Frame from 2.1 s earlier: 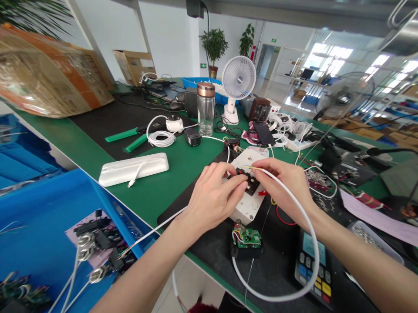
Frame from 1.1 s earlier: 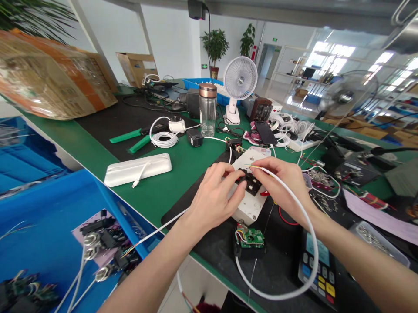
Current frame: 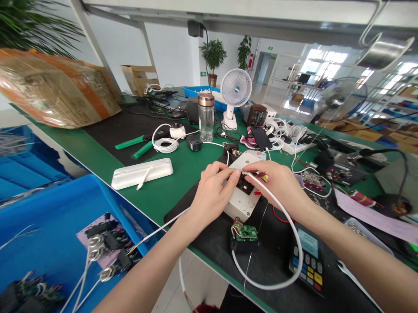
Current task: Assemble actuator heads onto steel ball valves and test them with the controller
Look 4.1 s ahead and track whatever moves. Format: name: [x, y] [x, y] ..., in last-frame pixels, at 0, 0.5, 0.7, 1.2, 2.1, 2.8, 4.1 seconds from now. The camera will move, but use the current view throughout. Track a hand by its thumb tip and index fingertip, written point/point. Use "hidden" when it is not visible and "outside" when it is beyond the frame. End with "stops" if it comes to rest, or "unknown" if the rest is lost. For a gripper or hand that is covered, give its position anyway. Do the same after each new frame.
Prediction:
white actuator cable: [300, 252] [297, 252] [297, 253] [301, 256] [304, 257] [304, 257] [306, 260]
red, yellow and black alligator clip test leads: [275, 211] [275, 211] [275, 211] [276, 195] [276, 194] [275, 194] [271, 192]
left hand: [238, 174]/[240, 175] [240, 174]/[248, 167] [238, 167]/[246, 166] [257, 164]/[253, 152] [261, 172]/[265, 172] [262, 171]/[264, 172] [258, 166]/[259, 167]
right hand: [249, 176]/[243, 173] [246, 171]/[243, 171] [247, 171]/[243, 170] [270, 172]/[263, 170] [270, 180]/[272, 180] [271, 177]/[267, 176] [257, 179]/[261, 180]

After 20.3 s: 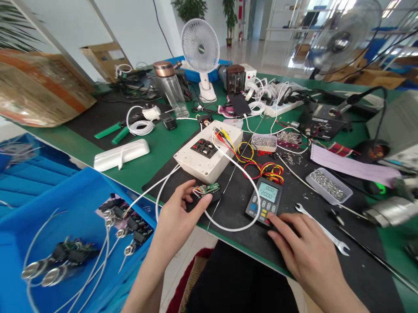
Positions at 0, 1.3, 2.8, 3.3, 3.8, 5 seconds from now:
black actuator head with green circuit board: [206, 193] [199, 219] [200, 197] [199, 197] [199, 199] [205, 195]
left hand: [208, 197]/[195, 182] [189, 216]/[194, 209] [196, 204]/[197, 189] [195, 204]/[196, 188] [196, 204]/[197, 187] [199, 203]/[198, 189]

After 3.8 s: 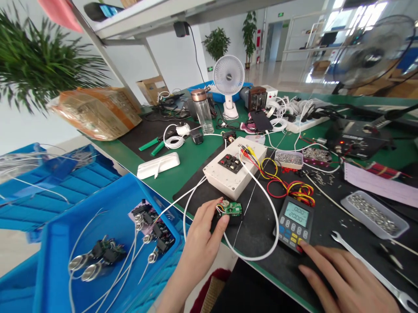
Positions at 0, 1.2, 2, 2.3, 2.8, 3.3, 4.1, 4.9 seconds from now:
right hand: [311, 282]/[304, 250] [306, 266]/[302, 243] stops

